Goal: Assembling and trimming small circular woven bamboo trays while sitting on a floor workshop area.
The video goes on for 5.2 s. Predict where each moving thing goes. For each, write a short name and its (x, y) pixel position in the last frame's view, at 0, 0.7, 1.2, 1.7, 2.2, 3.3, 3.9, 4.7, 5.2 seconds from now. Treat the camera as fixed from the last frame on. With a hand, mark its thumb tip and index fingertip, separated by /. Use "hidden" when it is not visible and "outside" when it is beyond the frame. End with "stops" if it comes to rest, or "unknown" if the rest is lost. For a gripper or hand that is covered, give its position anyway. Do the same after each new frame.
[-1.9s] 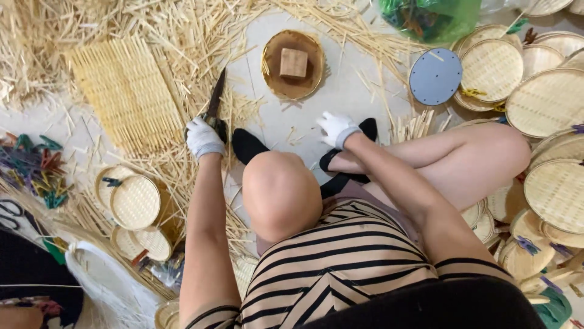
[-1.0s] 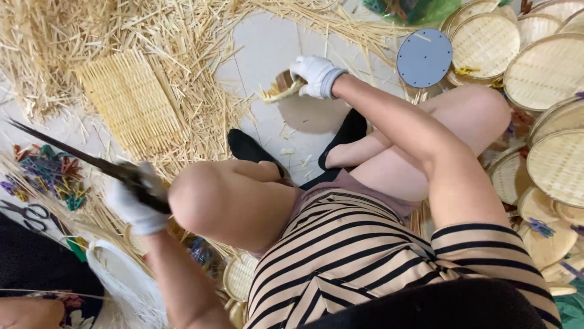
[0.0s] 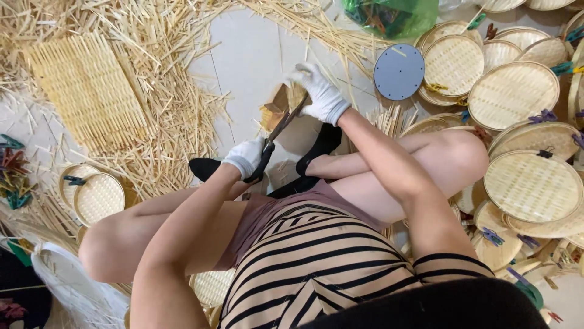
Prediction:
large black-handled scissors: (273, 136) (240, 99) (252, 88) (252, 85) (253, 83) (254, 80) (254, 76) (253, 82) (253, 75)
round wooden mold with block handle: (280, 102) (267, 10) (265, 24) (264, 16) (268, 18) (270, 12) (273, 17) (270, 11) (265, 7)
small round woven bamboo tray: (289, 104) (283, 17) (284, 22) (280, 18) (285, 16) (282, 22) (291, 15) (291, 7) outside
left hand: (271, 146)/(262, 148) (233, 120)/(224, 111) (244, 108)/(235, 109) (245, 104)/(238, 107) (248, 99)/(238, 104) (250, 95)/(242, 92) (247, 99)/(239, 102) stops
right hand: (303, 113)/(290, 78) (301, 27)/outside (298, 36)/outside (287, 45)/outside (290, 37)/outside (279, 41)/outside (299, 32)/outside (296, 37)/outside (287, 21)/outside

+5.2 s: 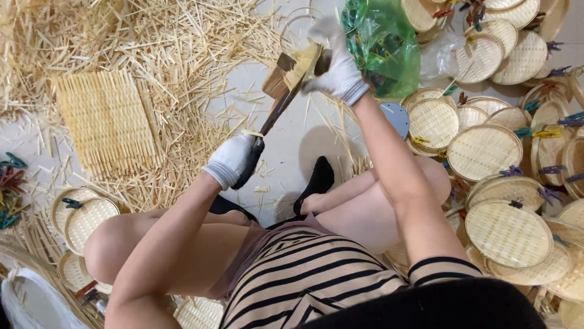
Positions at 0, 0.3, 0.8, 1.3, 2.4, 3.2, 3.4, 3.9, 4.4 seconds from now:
large black-handled scissors: (266, 130) (268, 135) (267, 139) (267, 138) (267, 138) (227, 113) (228, 115) (244, 146) (250, 142)
round wooden mold with block handle: (283, 79) (289, 81) (289, 81) (288, 81) (292, 71) (288, 78) (285, 97) (284, 115) (282, 113)
small round woven bamboo tray: (301, 72) (306, 77) (305, 80) (301, 85) (309, 84) (293, 89) (287, 106) (289, 121) (284, 120)
left hand: (258, 147)/(252, 151) (262, 152)/(256, 155) (262, 154)/(254, 154) (260, 160)/(258, 160) (267, 157)/(256, 156) (244, 135)/(235, 141) (240, 137)/(231, 137) (242, 155)/(231, 163) (251, 151)/(238, 159)
right hand: (300, 91)/(320, 26) (320, 75)/(306, 52) (310, 88)/(315, 51) (302, 96)/(311, 59) (301, 90)/(310, 68) (295, 99)/(297, 75) (291, 110)/(290, 94) (294, 124)/(295, 109) (284, 124)/(291, 113)

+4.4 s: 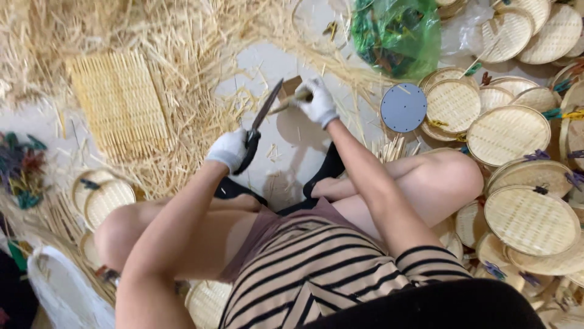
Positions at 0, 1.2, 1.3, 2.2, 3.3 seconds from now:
large black-handled scissors: (256, 124) (261, 136) (258, 129) (260, 142) (226, 118)
round wooden mold with block handle: (289, 93) (300, 98) (298, 104) (293, 113) (283, 98)
small round woven bamboo tray: (292, 101) (306, 112) (301, 114) (298, 121) (291, 108)
left hand: (257, 134)/(245, 143) (259, 146)/(247, 145) (259, 144)/(245, 138) (259, 151)/(247, 150) (231, 130)/(219, 137)
right hand: (292, 104)/(299, 93) (298, 127)/(318, 89) (292, 128)/(309, 94) (300, 128)/(306, 108) (300, 126)/(305, 109)

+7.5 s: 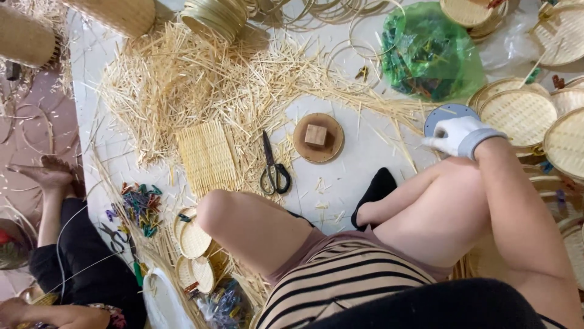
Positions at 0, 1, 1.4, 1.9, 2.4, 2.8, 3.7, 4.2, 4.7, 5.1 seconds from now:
small round woven bamboo tray: hidden hidden hidden hidden hidden hidden hidden (323, 156) (320, 143) (320, 145)
left hand: (4, 224)/(20, 217) (140, 222)/(148, 216) (231, 179)/(228, 176) (253, 179)/(246, 182) (250, 178)/(244, 184) (266, 197)/(257, 200) (288, 162)/(287, 164) (292, 162)/(292, 155) (303, 149)/(306, 146) (308, 153)/(310, 147)
right hand: (424, 141)/(438, 140) (431, 139)/(445, 139) (438, 128)/(456, 129) (444, 125)/(461, 127) (424, 120)/(441, 120) (389, 139)/(401, 123) (347, 141)/(349, 139) (324, 128)/(326, 125) (331, 140)/(332, 141) (330, 145)/(331, 147)

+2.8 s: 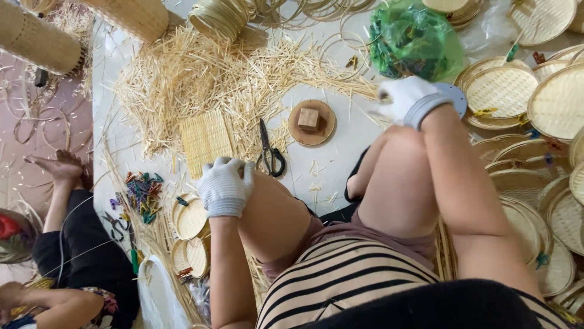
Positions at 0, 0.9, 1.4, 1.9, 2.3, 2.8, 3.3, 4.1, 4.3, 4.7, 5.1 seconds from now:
large black-handled scissors: (266, 149) (266, 149) (266, 149) (266, 149) (266, 149) (266, 149) (258, 141) (276, 131) (280, 124) (267, 129) (244, 131)
round wooden mold with block handle: (311, 122) (311, 122) (303, 117) (301, 128) (302, 128) (294, 109) (291, 91) (294, 94) (296, 97) (297, 94) (305, 91)
small round woven bamboo tray: hidden hidden (312, 140) (309, 127) (310, 129) (305, 123) (304, 105) (308, 115) (310, 114) (309, 111) (316, 93)
left hand: (252, 165)/(244, 168) (275, 137)/(275, 140) (283, 147)/(283, 140) (293, 133)/(296, 131) (298, 135)/(300, 130) (297, 128)/(299, 118) (270, 155)/(259, 148) (275, 162)/(269, 161) (279, 159)/(276, 156) (276, 164)/(271, 168) (251, 165)/(243, 167)
right hand: (369, 110)/(381, 96) (334, 123)/(336, 121) (313, 113)/(316, 110) (320, 124)/(321, 126) (318, 128)/(320, 131) (312, 122)/(313, 117) (310, 114)/(310, 97) (308, 123)/(310, 105) (308, 126)/(311, 104) (306, 124)/(310, 98) (325, 104)/(326, 91)

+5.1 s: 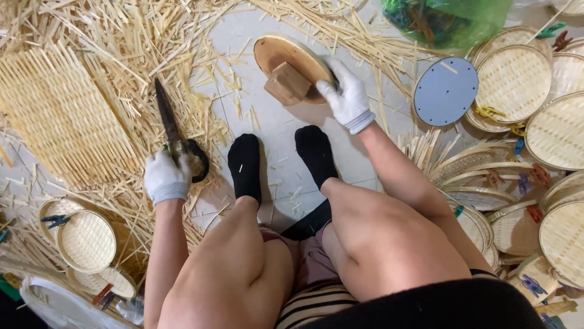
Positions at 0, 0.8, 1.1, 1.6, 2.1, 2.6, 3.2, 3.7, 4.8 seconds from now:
large black-handled scissors: (174, 139) (189, 139) stops
round wooden mold with block handle: (291, 75) (276, 122) (276, 123) (276, 120) (276, 112) (165, 73) stops
small round woven bamboo tray: (299, 57) (270, 93) (273, 94) (273, 91) (274, 90) (272, 120) (271, 122) (269, 115) (274, 109)
left hand: (187, 154)/(172, 157) (247, 97)/(251, 97) (247, 96)/(255, 99) (255, 104)/(248, 91) (293, 132)/(293, 121) (197, 80)/(184, 60) (243, 103)/(240, 100) (235, 115)/(230, 112) (242, 110)/(231, 95)
right hand: (315, 83)/(318, 56) (281, 90)/(287, 82) (283, 87)/(284, 90) (288, 79)/(288, 79) (293, 85)/(294, 82) (291, 88)/(292, 86) (266, 88)/(268, 85) (298, 90)/(299, 85) (310, 110)/(312, 95)

